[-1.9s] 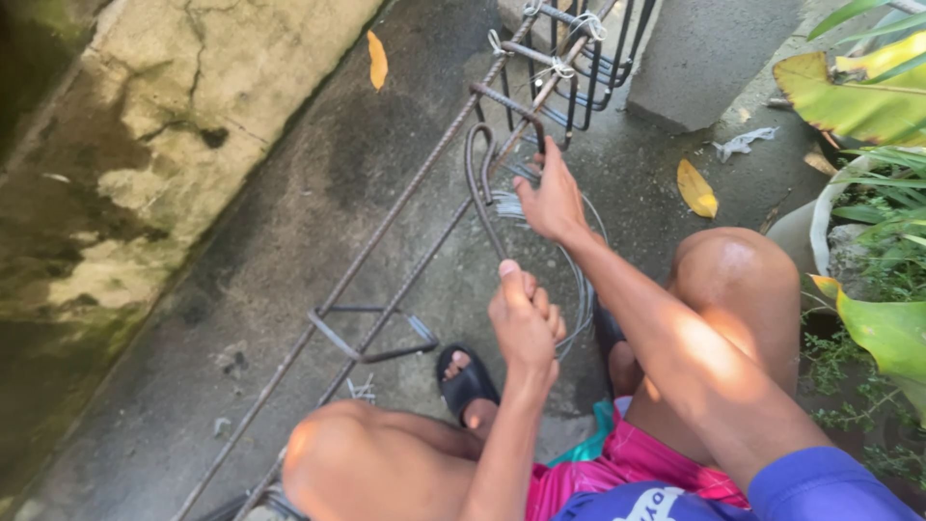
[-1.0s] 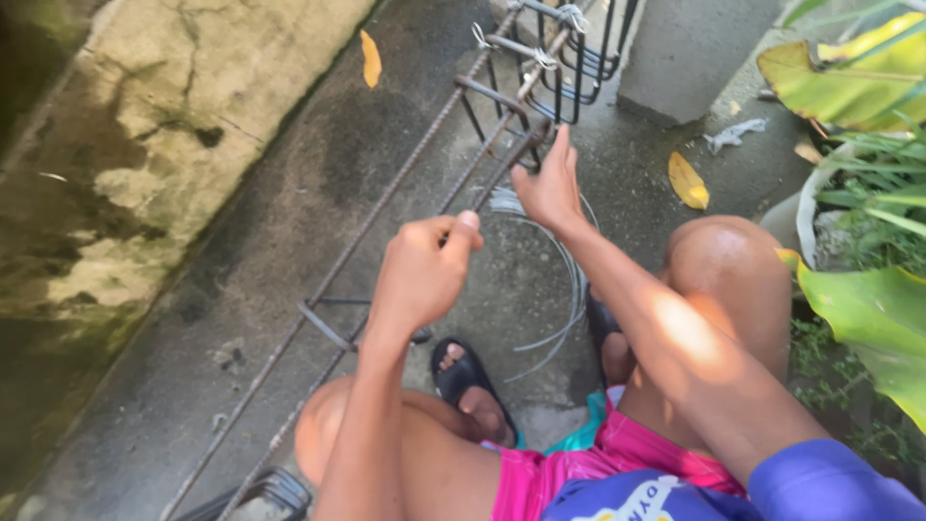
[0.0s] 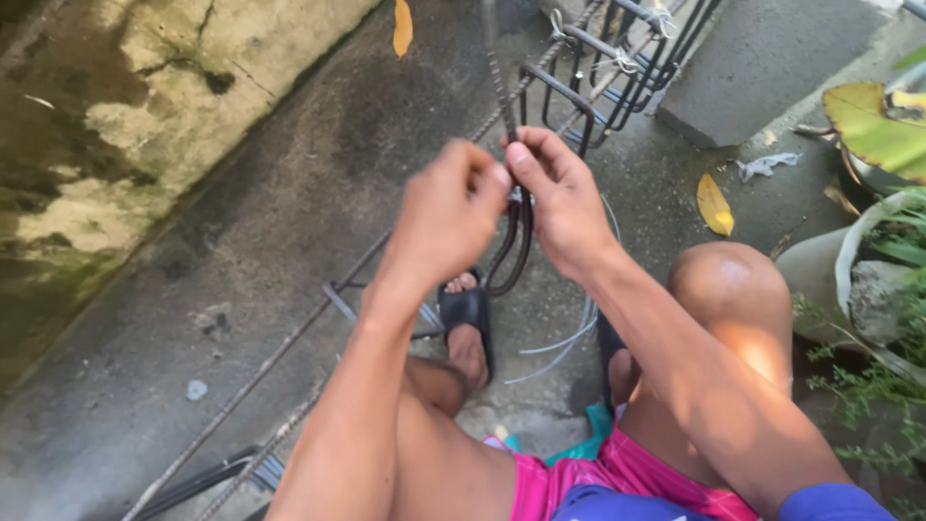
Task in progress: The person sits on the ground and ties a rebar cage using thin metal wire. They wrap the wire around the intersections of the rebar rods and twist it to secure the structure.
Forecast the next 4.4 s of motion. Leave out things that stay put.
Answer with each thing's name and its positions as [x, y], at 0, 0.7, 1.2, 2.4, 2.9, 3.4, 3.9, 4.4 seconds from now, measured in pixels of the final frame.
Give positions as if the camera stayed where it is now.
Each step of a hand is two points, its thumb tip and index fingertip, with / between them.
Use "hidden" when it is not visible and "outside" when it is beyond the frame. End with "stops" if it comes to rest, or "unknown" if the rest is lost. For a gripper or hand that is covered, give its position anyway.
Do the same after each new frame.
steel tying hook with loop handle: [512, 152] [430, 185] [427, 181] [408, 191] stops
single strand of silver tie wire: hidden hidden hidden [621, 294] [653, 270] [748, 84] [533, 41] [444, 56]
left hand: [484, 159]/[490, 170] [453, 210]/[433, 212] [445, 213]/[415, 218] [465, 162]/[457, 169] [491, 161]/[482, 171] [506, 150]/[507, 124] [389, 143]/[392, 109] [271, 150]/[277, 143]
right hand: [510, 149]/[500, 140] [523, 134]/[508, 121] [581, 208]/[576, 207] [595, 324]/[592, 319] [639, 291]/[661, 288] [723, 211]/[720, 188] [717, 60]/[691, 57] [654, 148]/[618, 151]

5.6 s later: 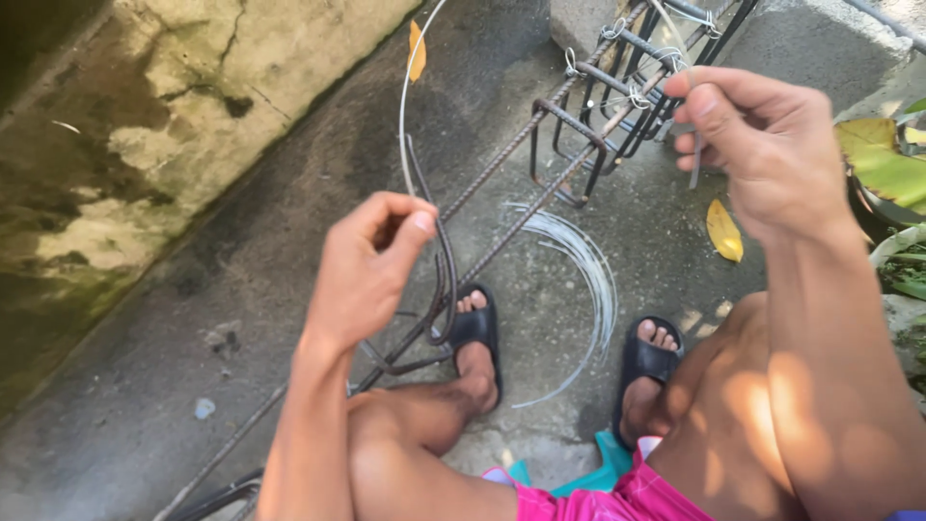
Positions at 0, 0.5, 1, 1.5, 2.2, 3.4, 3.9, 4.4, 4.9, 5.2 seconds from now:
single strand of silver tie wire: [430, 17] [449, 14] [448, 28] [437, 29] [426, 34] [579, 29] [582, 36] [670, 90] [660, 90] [643, 186]
left hand: [424, 222]/[431, 221] [535, 214]/[540, 193] [526, 203]/[529, 201] [518, 208]/[532, 201] [524, 224]/[536, 227] [577, 293]/[562, 306] [568, 300]/[553, 305] [589, 334]/[577, 328] [592, 325]/[575, 322] [581, 338]/[577, 335]
right hand: [690, 99]/[677, 83] [584, 139]/[577, 106] [573, 142]/[569, 117] [553, 154]/[539, 141] [546, 159]/[536, 157] [629, 120]/[551, 184] [633, 121]/[572, 190] [704, 95]/[644, 162] [703, 98]/[648, 170] [703, 89]/[654, 146]

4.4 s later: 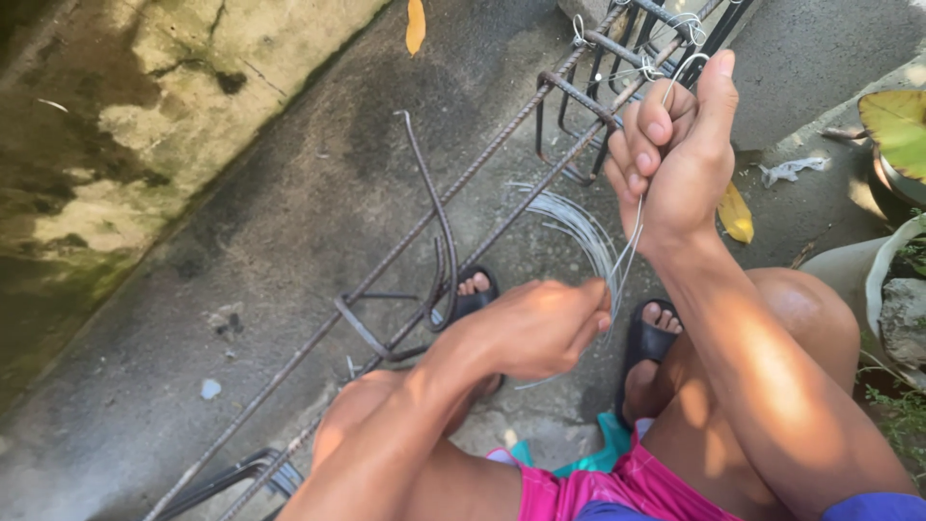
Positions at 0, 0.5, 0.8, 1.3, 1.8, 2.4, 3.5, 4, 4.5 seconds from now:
single strand of silver tie wire: [692, 58] [680, 58] [658, 165] [669, 173] [646, 182] [654, 228] [608, 210] [589, 202] [622, 249]
left hand: [596, 322]/[583, 317] [599, 313]/[581, 311] [587, 328]/[583, 324] [582, 314]/[575, 306] [610, 248]/[631, 266] [623, 275]/[634, 300] [590, 251]/[587, 308] [570, 241]/[588, 268] [588, 276]/[602, 321]
right hand: [731, 62]/[660, 139] [731, 65]/[664, 148] [730, 57]/[672, 122] [754, 53]/[703, 118] [729, 61]/[663, 128] [747, 61]/[710, 158] [619, 87]/[621, 175] [578, 130]/[555, 136] [673, 195]/[632, 180]

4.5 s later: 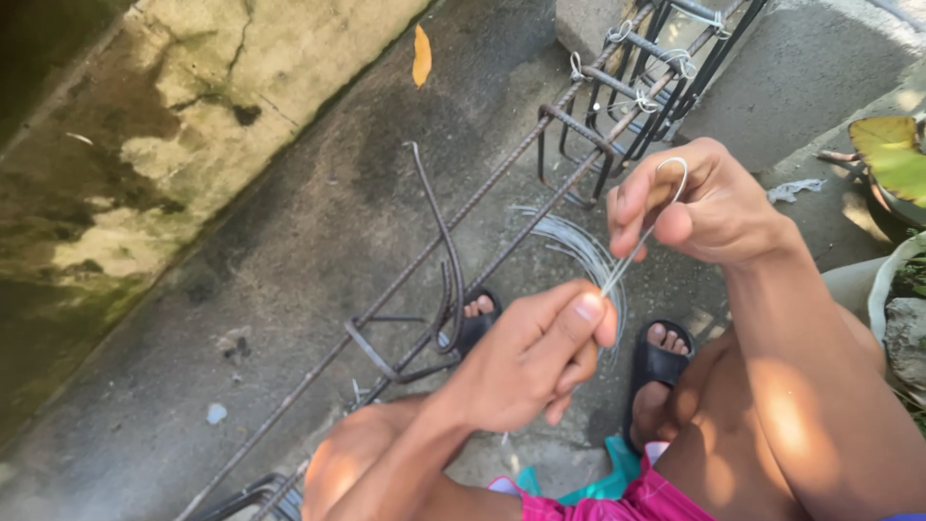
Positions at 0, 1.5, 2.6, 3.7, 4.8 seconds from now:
steel tying hook with loop handle: [447, 243] [447, 243] [437, 227] [534, 276] [541, 195]
single strand of silver tie wire: [618, 271] [561, 306] [544, 160] [768, 126] [746, 132]
left hand: [586, 296]/[600, 340] [563, 305]/[578, 281] [473, 225]/[454, 200] [561, 272]/[539, 273] [506, 260]/[521, 209]
right hand: [665, 220]/[626, 205] [548, 216]/[538, 208] [556, 174]/[539, 165] [798, 72]/[781, 62] [787, 60]/[749, 66]

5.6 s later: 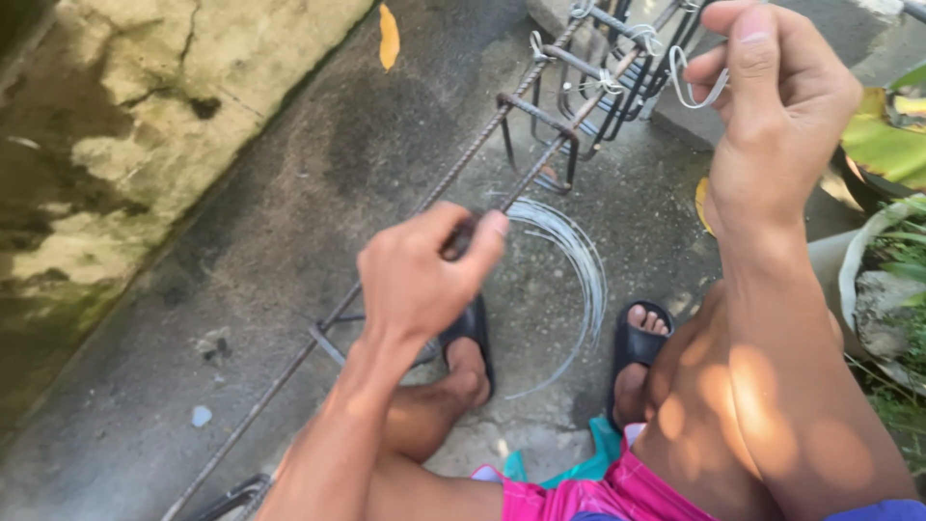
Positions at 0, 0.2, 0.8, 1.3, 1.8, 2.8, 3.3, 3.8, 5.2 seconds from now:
steel tying hook with loop handle: [460, 239] [403, 181] [460, 154] [488, 176] [535, 221] [471, 166] [474, 166] [469, 169] [495, 188]
single strand of silver tie wire: [718, 87] [678, 99] [665, 98] [665, 99] [683, 86] [581, 121] [586, 107] [591, 116] [568, 183]
left hand: [497, 230]/[474, 231] [426, 178]/[407, 207] [460, 195]/[428, 203] [464, 225]/[434, 197] [512, 270]/[479, 258] [453, 228]/[425, 232] [453, 236]/[425, 242] [459, 242]/[435, 219] [456, 238]/[466, 225]
right hand: [743, 26]/[713, 19] [705, 36]/[690, 12] [673, 65]/[660, 47] [688, 50]/[677, 37] [712, 36]/[706, 20] [574, 102]/[572, 104] [583, 87]/[576, 87] [583, 109]/[587, 106] [563, 153]/[585, 102]

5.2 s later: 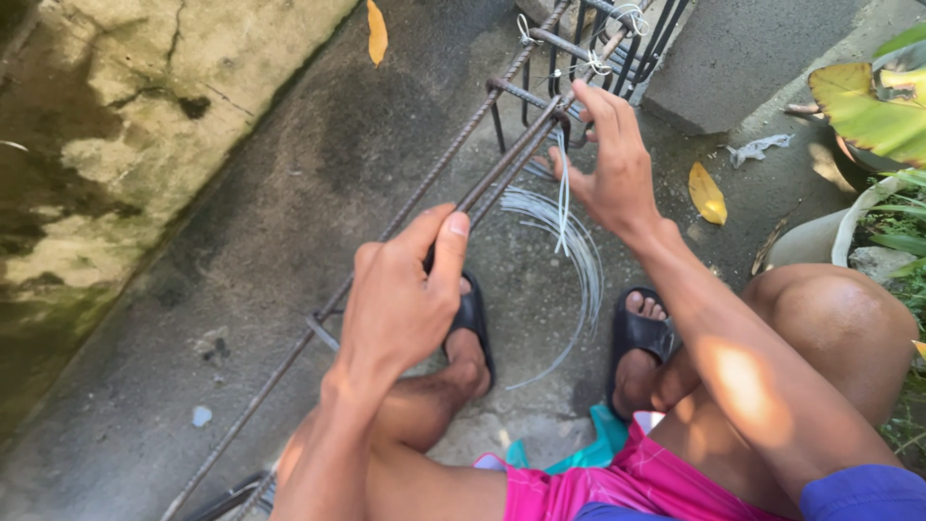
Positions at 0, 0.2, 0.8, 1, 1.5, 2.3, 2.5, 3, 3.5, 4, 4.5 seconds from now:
steel tying hook with loop handle: [492, 177] [492, 183] [451, 170] [453, 177] [468, 185] [507, 196] [512, 197] [504, 200] [485, 190] [507, 188] [504, 174]
single strand of silver tie wire: [564, 174] [566, 175] [576, 158] [583, 150] [604, 89] [574, 156] [601, 128] [614, 86] [608, 79] [599, 89] [598, 90]
left hand: [455, 227]/[464, 215] [456, 237]/[461, 226] [428, 225]/[422, 207] [431, 231]/[424, 212] [443, 238]/[440, 220] [489, 240]/[473, 221] [500, 237]/[484, 229] [486, 247]/[471, 229] [470, 236]/[458, 211] [530, 300]/[526, 243] [582, 287]/[524, 191]
right hand: [559, 144]/[578, 91] [553, 155]/[560, 82] [560, 143]/[561, 96] [559, 138]/[561, 100] [551, 120]/[555, 102] [557, 150]/[557, 103] [572, 131]/[560, 104] [592, 110]/[574, 99] [590, 114]/[570, 106] [589, 118]/[567, 112] [587, 119]/[564, 112]

